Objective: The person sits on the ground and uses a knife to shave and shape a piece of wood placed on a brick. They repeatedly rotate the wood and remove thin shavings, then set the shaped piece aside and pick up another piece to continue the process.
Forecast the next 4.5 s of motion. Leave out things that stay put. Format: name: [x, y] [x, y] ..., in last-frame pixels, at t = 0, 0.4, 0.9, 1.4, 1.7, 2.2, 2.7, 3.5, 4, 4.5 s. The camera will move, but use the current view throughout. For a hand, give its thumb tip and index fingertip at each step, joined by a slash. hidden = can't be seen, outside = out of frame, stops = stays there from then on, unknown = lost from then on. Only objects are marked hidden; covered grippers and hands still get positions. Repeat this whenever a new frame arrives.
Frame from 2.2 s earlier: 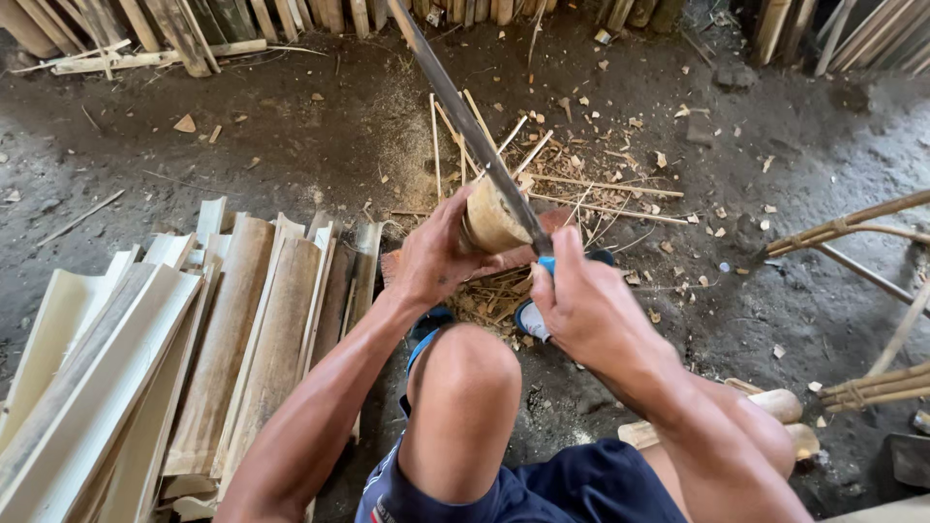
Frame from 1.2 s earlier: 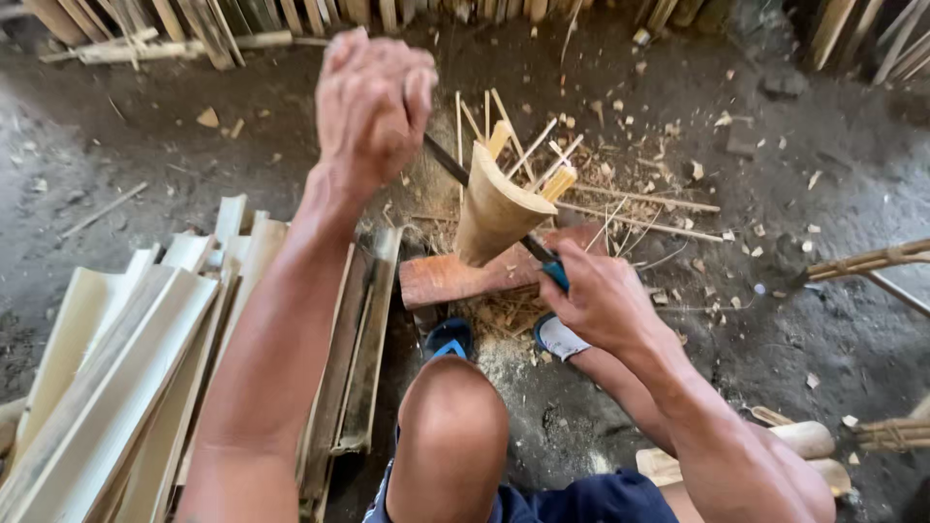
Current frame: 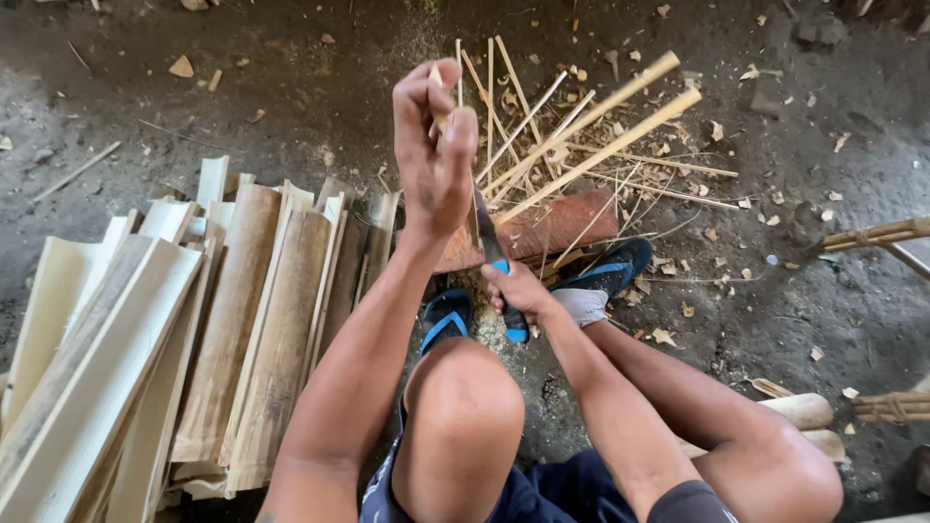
machete with blue handle: [491, 247] [497, 230] [478, 238] [556, 147] [473, 247] [523, 135] [466, 234] [483, 239] [492, 253] [486, 219]
split bamboo piece: [453, 153] [451, 135] [418, 158] [417, 158] [401, 170] [410, 152] [406, 160] [430, 148] [421, 181] [443, 209]
left hand: [456, 121]/[451, 108] [464, 88]/[434, 42] [386, 121]/[362, 51] [376, 95]/[338, 39] [360, 100]/[310, 42] [375, 95]/[330, 35] [369, 118]/[341, 68] [415, 96]/[384, 39] [365, 101]/[362, 79] [409, 170]/[420, 150]
right hand: [480, 269]/[492, 282] [490, 237]/[500, 217] [485, 281]/[489, 287] [506, 235]/[513, 223] [491, 290]/[505, 284] [510, 225]/[514, 215] [485, 282]/[498, 279] [491, 269]/[502, 266] [524, 309]/[533, 301] [526, 303]/[522, 311]

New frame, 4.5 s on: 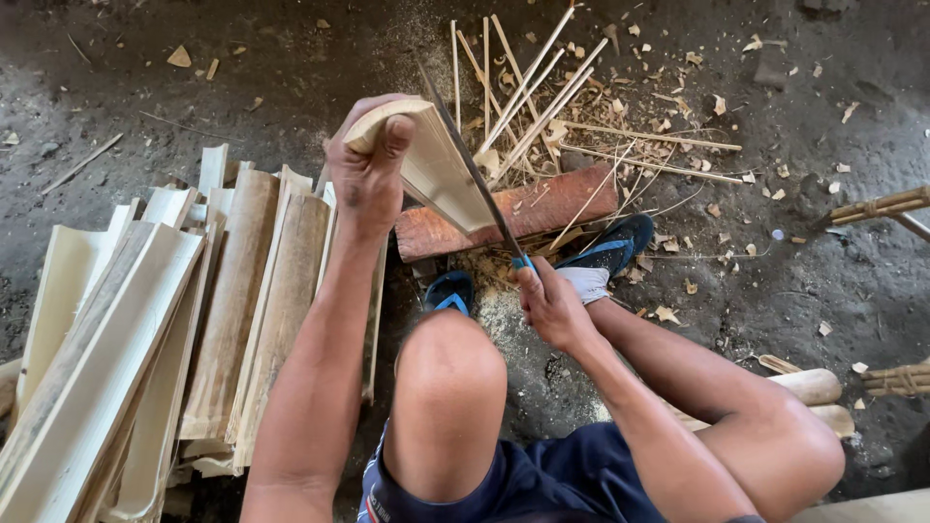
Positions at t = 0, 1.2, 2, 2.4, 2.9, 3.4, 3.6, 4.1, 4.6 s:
machete with blue handle: [481, 189] [481, 199] [436, 162] [480, 207] [493, 233] [464, 171] [452, 157] [467, 199] [443, 186]
split bamboo piece: [433, 171] [424, 171] [404, 152] [407, 159] [425, 168] [438, 164] [434, 163] [427, 156] [414, 162]
left hand: [399, 130]/[411, 112] [380, 118]/[398, 108] [344, 114]/[355, 97] [345, 103]/[360, 89] [445, 129]/[399, 97] [451, 129]/[396, 125] [438, 123]/[381, 124] [431, 117]/[373, 115] [426, 138]/[370, 133]
right hand: [520, 272]/[517, 282] [511, 266]/[516, 274] [477, 247]/[482, 252] [504, 266]/[509, 274] [512, 273]/[509, 296] [489, 254]/[484, 277] [485, 257]/[484, 274] [478, 253]/[481, 268] [492, 273]/[491, 274]

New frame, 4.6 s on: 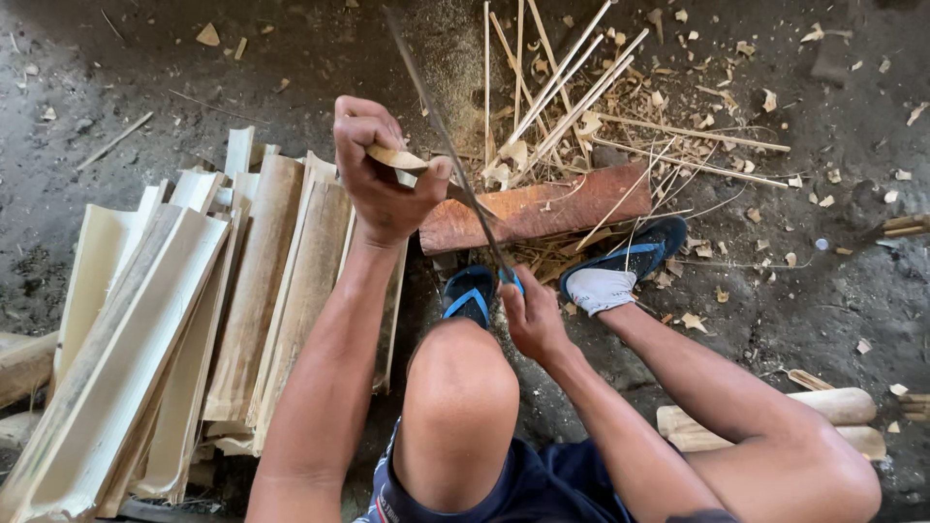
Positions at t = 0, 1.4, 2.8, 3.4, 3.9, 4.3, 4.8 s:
machete with blue handle: [465, 189] [558, 221] [481, 229] [532, 233] [498, 196] [514, 227] [494, 189]
split bamboo piece: [433, 177] [458, 118] [432, 197] [419, 190] [461, 180] [464, 169] [448, 158]
left hand: [447, 153]/[388, 145] [481, 161]/[472, 136] [372, 159]/[397, 142] [411, 176]/[355, 107] [484, 163]/[407, 112] [480, 143]/[404, 100] [466, 131]/[370, 101]
right hand: [510, 282]/[509, 280] [571, 272]/[563, 292] [506, 281]/[510, 280] [545, 280]/[545, 297] [521, 281]/[521, 293] [535, 291]/[538, 299] [513, 264]/[513, 280]

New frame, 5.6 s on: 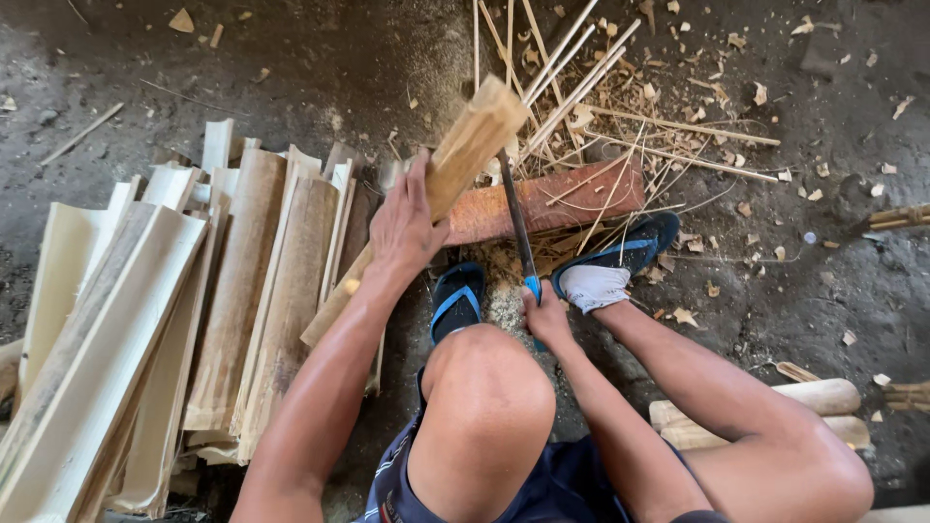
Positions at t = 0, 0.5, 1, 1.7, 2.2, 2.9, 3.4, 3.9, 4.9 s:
machete with blue handle: [519, 230] [504, 216] [488, 224] [473, 188] [489, 216] [466, 210] [472, 220] [469, 214] [489, 168]
split bamboo piece: [414, 211] [415, 312] [417, 325] [418, 324] [394, 313] [316, 203] [326, 225] [328, 256] [432, 295]
left hand: [447, 226]/[418, 146] [439, 253]/[449, 245] [441, 253]/[456, 262] [442, 255]/[459, 256] [420, 254]/[417, 258] [408, 199]/[385, 198] [408, 215]/[390, 213] [405, 231]/[383, 226] [445, 293]/[438, 253]
right hand: [523, 290]/[530, 296] [513, 272]/[522, 262] [488, 250]/[499, 238] [488, 246]/[499, 236] [502, 261]/[514, 255] [487, 245]/[499, 238] [491, 251]/[503, 242] [493, 249]/[506, 244] [487, 237]/[499, 232]

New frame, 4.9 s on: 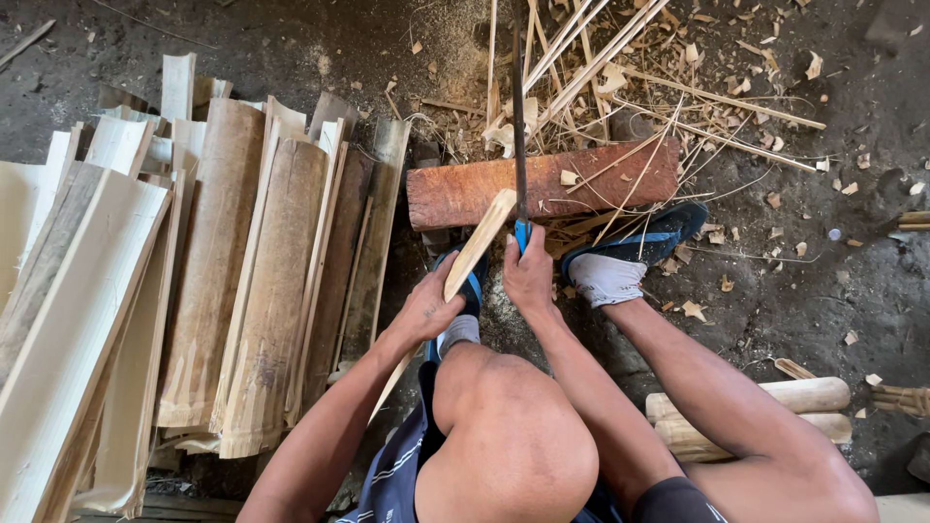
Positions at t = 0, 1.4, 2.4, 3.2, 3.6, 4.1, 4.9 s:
machete with blue handle: [520, 157] [507, 152] [505, 162] [503, 174] [504, 176] [512, 167] [506, 159]
split bamboo piece: [443, 298] [442, 287] [342, 206] [322, 188] [329, 191] [334, 207] [345, 231]
left hand: [459, 299]/[451, 249] [451, 299]/[451, 248] [386, 203]/[423, 185] [381, 197]/[430, 185] [394, 197]/[437, 184] [392, 215]/[436, 196] [385, 218]/[426, 193]
right hand: [510, 237]/[524, 232] [523, 230]/[540, 212] [534, 226]/[547, 217] [536, 229]/[552, 220] [530, 224]/[547, 217] [533, 236]/[545, 238] [526, 223]/[543, 217]

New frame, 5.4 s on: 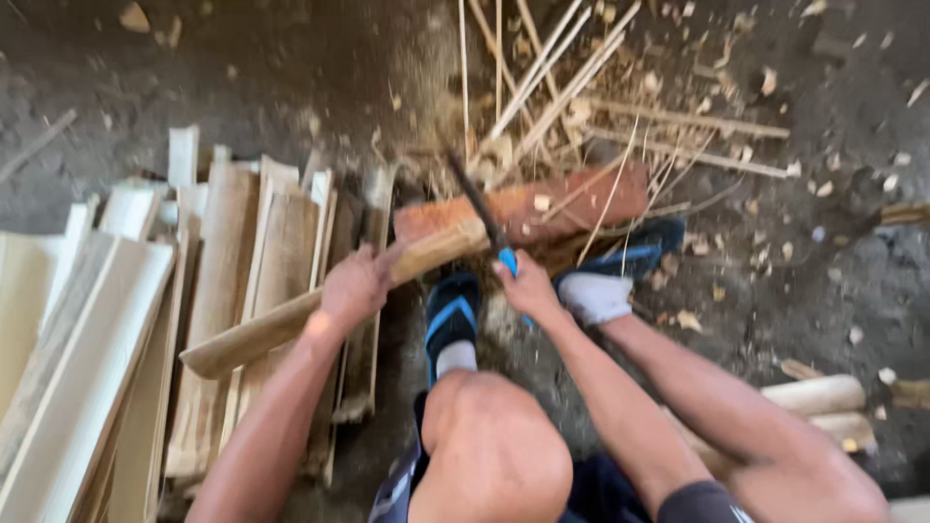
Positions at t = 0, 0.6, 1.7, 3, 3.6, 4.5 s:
machete with blue handle: [482, 215] [504, 219] [488, 172] [471, 160] [476, 219] [470, 197]
split bamboo piece: [341, 295] [396, 230] [317, 166] [395, 302] [383, 292] [313, 217]
left hand: [390, 275]/[402, 236] [410, 263]/[375, 215] [386, 203]/[360, 151] [446, 263]/[411, 240] [441, 254]/[399, 226] [347, 211]/[313, 204]
right hand: [494, 260]/[508, 261] [512, 285]/[523, 280] [504, 251]/[517, 243] [491, 239]/[506, 230] [489, 253]/[504, 246] [508, 259]/[522, 254]

